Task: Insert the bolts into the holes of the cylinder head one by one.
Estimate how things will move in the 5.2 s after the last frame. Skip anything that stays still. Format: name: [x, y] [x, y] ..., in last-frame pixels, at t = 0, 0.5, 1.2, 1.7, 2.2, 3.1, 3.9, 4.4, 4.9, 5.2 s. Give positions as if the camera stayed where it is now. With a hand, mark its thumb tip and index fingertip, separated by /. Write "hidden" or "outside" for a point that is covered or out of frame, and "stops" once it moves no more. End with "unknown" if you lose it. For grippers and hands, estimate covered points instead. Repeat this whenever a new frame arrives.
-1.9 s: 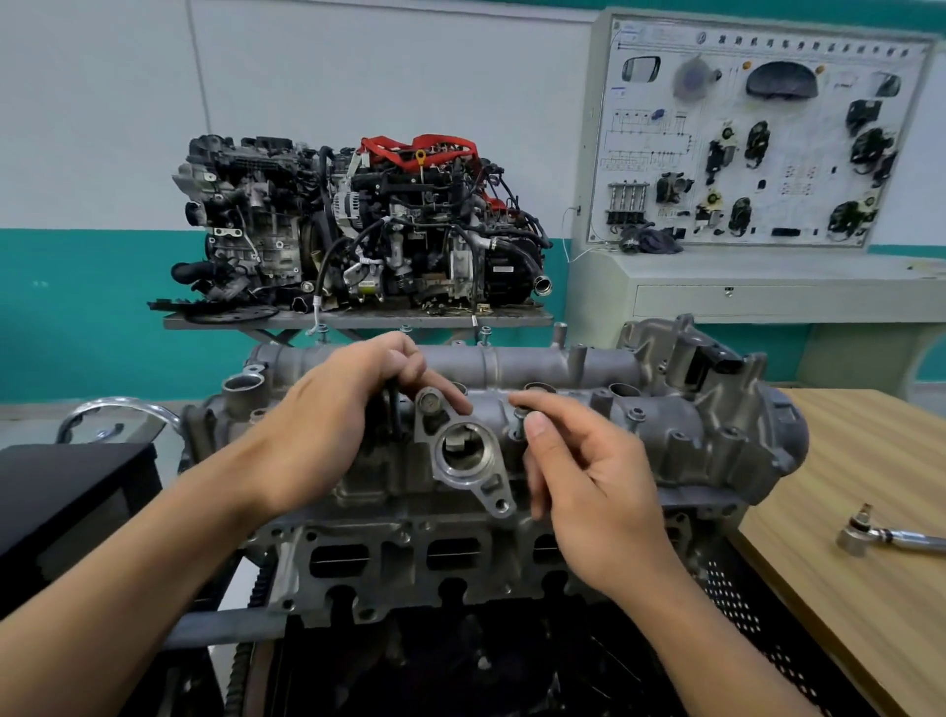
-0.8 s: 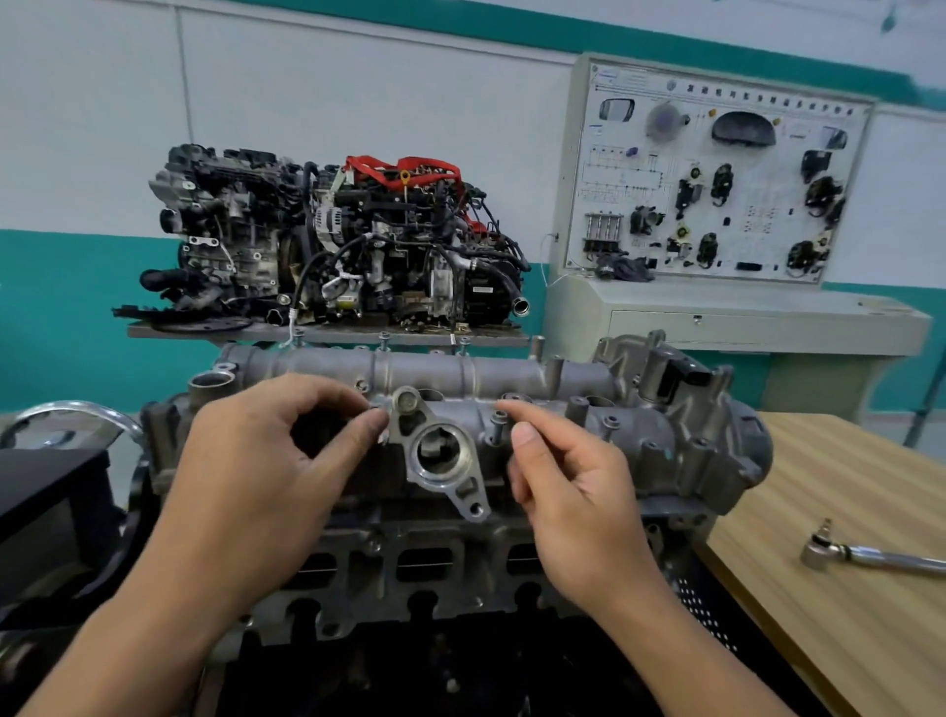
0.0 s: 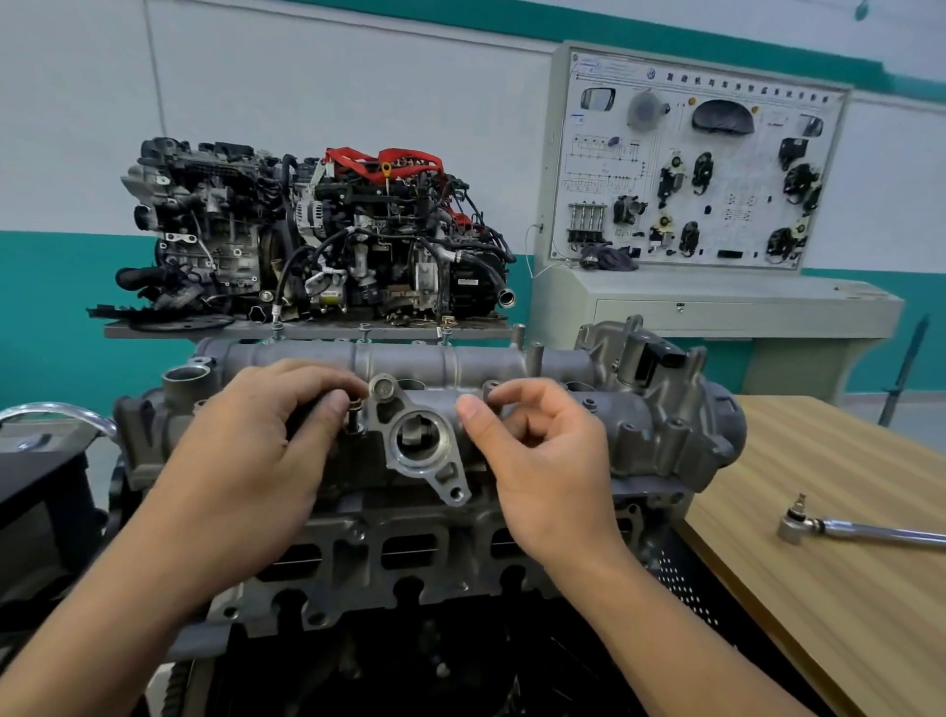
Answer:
left hand: [346, 391]/[376, 394] [358, 391]/[386, 365] [341, 390]/[375, 374] [355, 395]/[375, 381] [353, 398]/[372, 396] [312, 376]/[350, 374] outside outside outside outside
right hand: [467, 395]/[479, 399] [472, 396]/[472, 380] [463, 409]/[488, 403] [476, 405]/[466, 383] [468, 406]/[468, 400] [476, 405]/[505, 387] outside outside outside outside

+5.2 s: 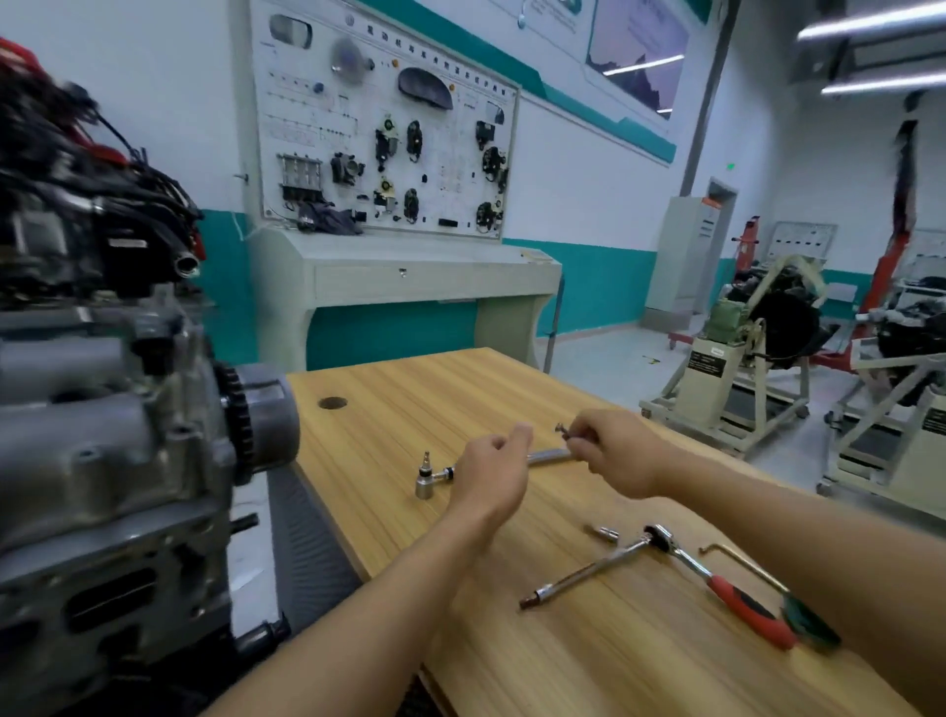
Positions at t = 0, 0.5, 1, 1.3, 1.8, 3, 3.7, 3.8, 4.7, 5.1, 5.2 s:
silver bolt: [563, 432] [366, 406] outside outside outside outside outside outside outside outside outside
left hand: [523, 424]/[530, 461] outside outside outside outside outside outside outside outside outside outside
right hand: [568, 439]/[567, 446] outside outside [2, 377]/outside outside outside/[18, 420] [34, 383]/[27, 422] [22, 377]/outside outside outside outside/[2, 420]

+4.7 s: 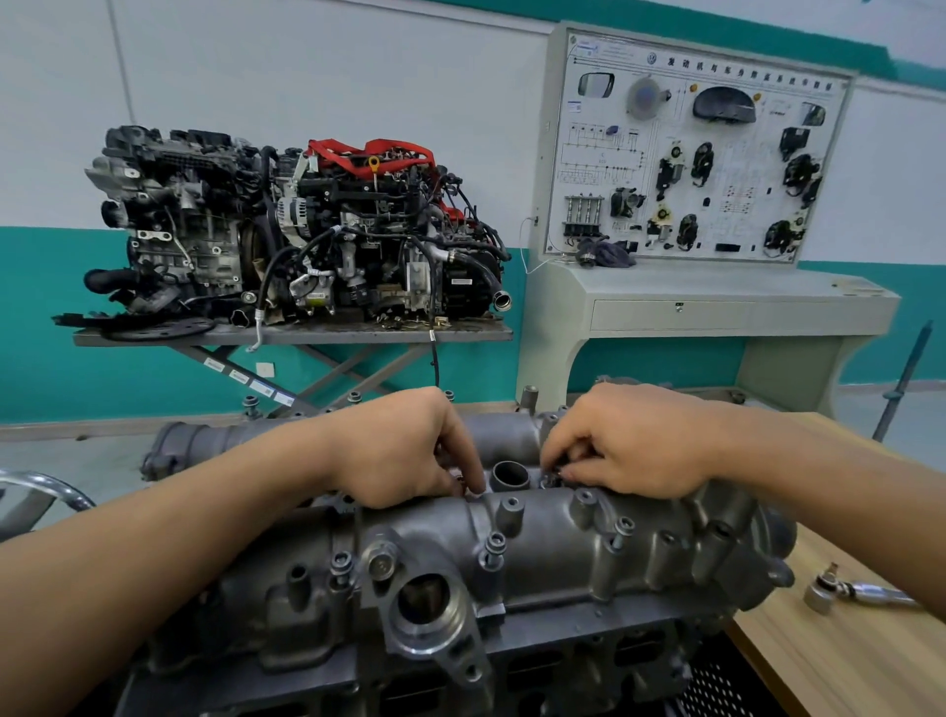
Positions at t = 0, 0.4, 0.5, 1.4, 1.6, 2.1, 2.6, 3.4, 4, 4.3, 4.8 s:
silver bolt: hidden hidden hidden hidden hidden hidden [208, 469] [211, 502] [209, 507] hidden hidden
left hand: [466, 484]/[487, 482] [466, 484]/[486, 484] [476, 479]/[491, 478] [321, 354]/[327, 372] [304, 357]/[313, 382] [304, 314]/[334, 354] [258, 426]/[275, 429] [264, 487]/[246, 484] [258, 490]/[189, 473] [230, 499]/[236, 491] [227, 498]/[237, 496]
right hand: [551, 471]/[535, 469] [548, 474]/[541, 473] [542, 471]/[560, 477] [300, 395]/[303, 420] [281, 402]/[287, 426] [272, 401]/[256, 394] [321, 436]/[313, 435] [330, 476]/[354, 491] [332, 481]/[337, 487] [322, 457]/[352, 476] [313, 481]/[354, 481]

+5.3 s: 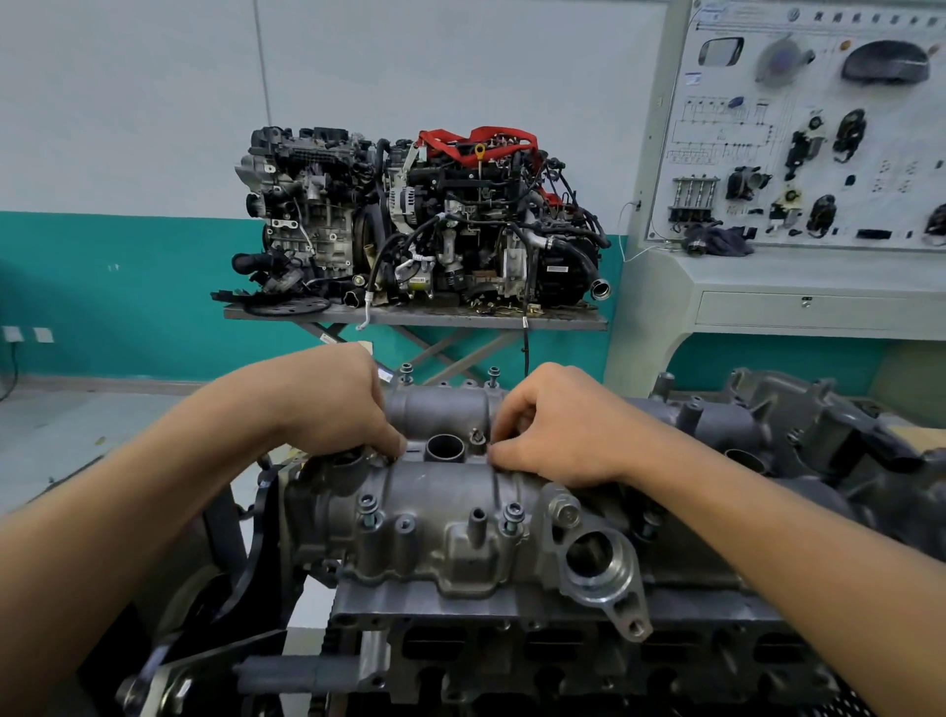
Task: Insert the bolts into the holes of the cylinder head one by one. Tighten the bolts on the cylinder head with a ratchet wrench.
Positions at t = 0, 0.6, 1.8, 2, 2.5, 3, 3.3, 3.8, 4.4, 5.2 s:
left hand: [412, 442]/[377, 447] [415, 445]/[395, 448] outside outside outside outside outside outside outside outside
right hand: [483, 447]/[489, 453] [475, 397]/[547, 441] outside outside outside outside outside outside outside outside

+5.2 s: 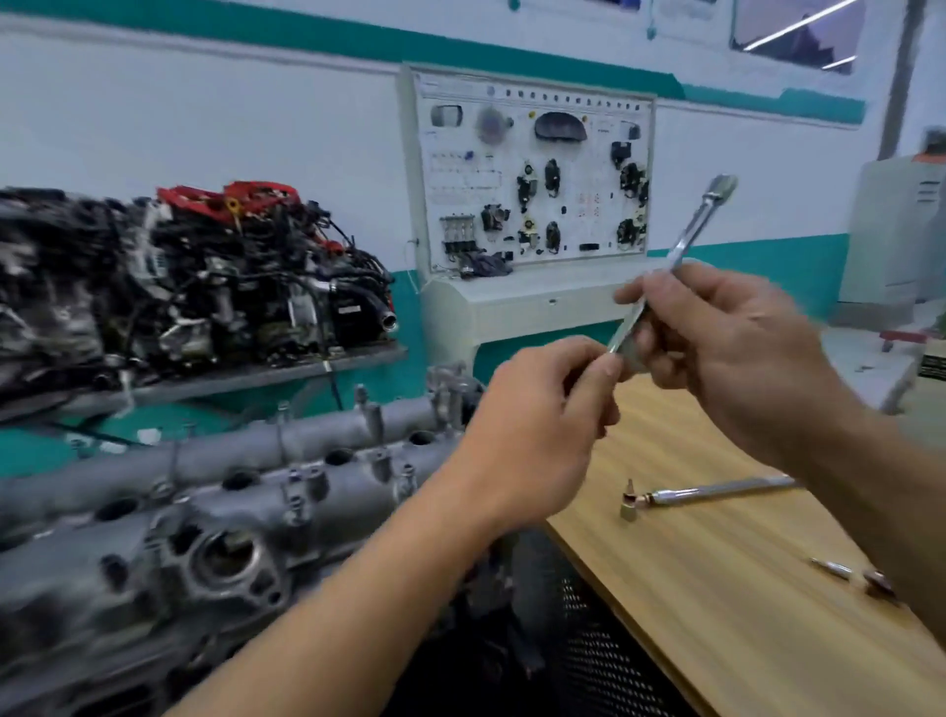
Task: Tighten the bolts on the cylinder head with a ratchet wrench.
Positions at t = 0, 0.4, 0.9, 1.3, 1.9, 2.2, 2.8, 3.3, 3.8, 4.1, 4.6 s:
chrome extension bar with bit: [650, 296] [412, 366] [419, 360] [411, 349] [407, 348] [414, 346] [409, 349] [403, 354] [405, 356] [413, 354] [406, 356]
left hand: [621, 354]/[631, 398] [428, 419]/[363, 441] [429, 412]/[400, 435] [419, 401]/[411, 415] [423, 411]/[406, 418] [426, 386]/[418, 401] [416, 363]/[429, 381] [423, 372]/[419, 401] [426, 377]/[432, 386] [416, 378]/[417, 386] [413, 372]/[425, 388]
right hand: [643, 275]/[614, 310] [399, 335]/[405, 372] [404, 329]/[406, 366] [394, 321]/[398, 359] [373, 329]/[410, 362] [372, 318]/[398, 342] [388, 304]/[404, 333] [386, 306]/[402, 331] [382, 312]/[400, 341] [375, 306]/[401, 320] [379, 316]/[395, 347]

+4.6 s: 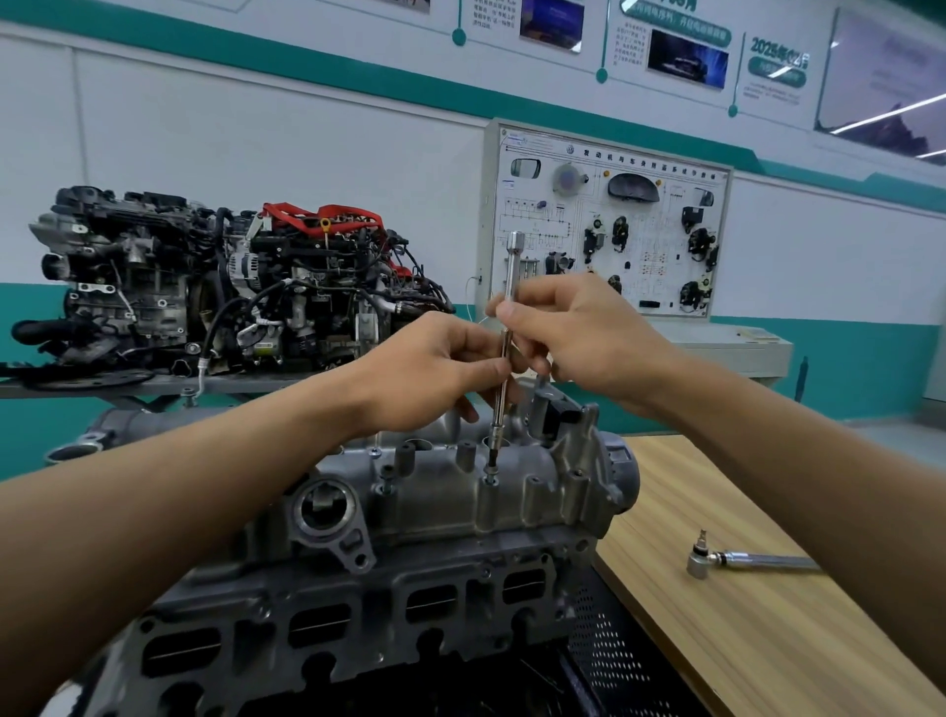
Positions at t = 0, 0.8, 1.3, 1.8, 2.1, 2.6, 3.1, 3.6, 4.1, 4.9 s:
chrome extension bar with bit: [504, 349] [507, 350] [508, 352] [512, 354] [508, 354] [512, 354] [501, 355] [508, 355] [509, 355] [414, 326]
left hand: [514, 362]/[521, 381] [510, 371]/[511, 390] [513, 373]/[521, 388] [505, 376]/[523, 391] [524, 375]/[500, 384] [524, 386]/[502, 392] [524, 395]/[501, 398] [528, 403]/[514, 397] [514, 397]/[516, 404] [434, 379]/[406, 399]
right hand: [491, 302]/[498, 336] [493, 298]/[501, 334] [500, 301]/[510, 341] [504, 296]/[510, 338] [477, 297]/[521, 327] [490, 288]/[526, 318] [474, 304]/[518, 342] [487, 302]/[520, 335] [499, 318]/[507, 357] [404, 272]/[427, 319]

